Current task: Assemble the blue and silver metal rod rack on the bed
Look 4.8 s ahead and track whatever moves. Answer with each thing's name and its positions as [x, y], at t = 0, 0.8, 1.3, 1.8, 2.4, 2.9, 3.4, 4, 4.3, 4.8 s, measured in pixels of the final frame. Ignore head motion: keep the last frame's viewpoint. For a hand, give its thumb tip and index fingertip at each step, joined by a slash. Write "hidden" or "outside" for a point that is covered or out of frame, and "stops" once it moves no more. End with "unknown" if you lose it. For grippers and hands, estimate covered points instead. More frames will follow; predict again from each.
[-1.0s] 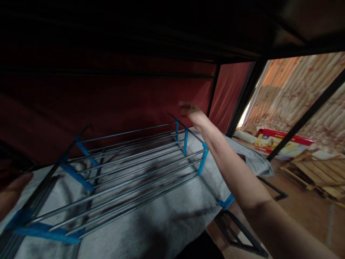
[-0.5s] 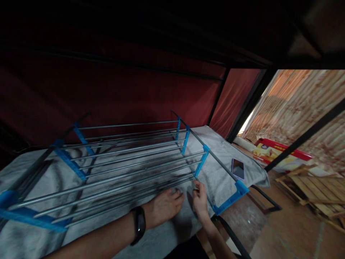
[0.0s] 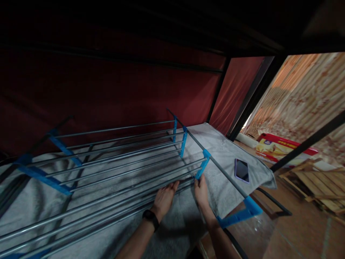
blue and silver metal rod rack: [135, 167] [134, 167] [134, 168] [135, 180] [131, 182] [122, 187] [123, 187] [122, 180] [124, 179] [129, 176]
left hand: [168, 195]/[179, 183] [173, 190]/[181, 182] [175, 189]/[182, 182] [167, 198]/[173, 192] unknown
right hand: [196, 180]/[196, 173] [196, 177]/[195, 174] [196, 177]/[195, 175] [190, 195]/[193, 189] [181, 190]/[181, 187] [182, 189]/[182, 187] [180, 190]/[181, 188] [173, 204]/[171, 204] [145, 204]/[135, 193] [141, 196]/[137, 189]

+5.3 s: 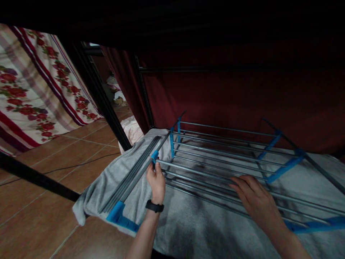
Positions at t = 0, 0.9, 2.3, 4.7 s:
left hand: [157, 162]/[158, 158] [157, 162]/[157, 158] [158, 162]/[158, 159] [168, 195]/[170, 188]
right hand: [233, 189]/[231, 180] [234, 187]/[231, 179] [234, 186]/[232, 180] [251, 229]/[243, 217]

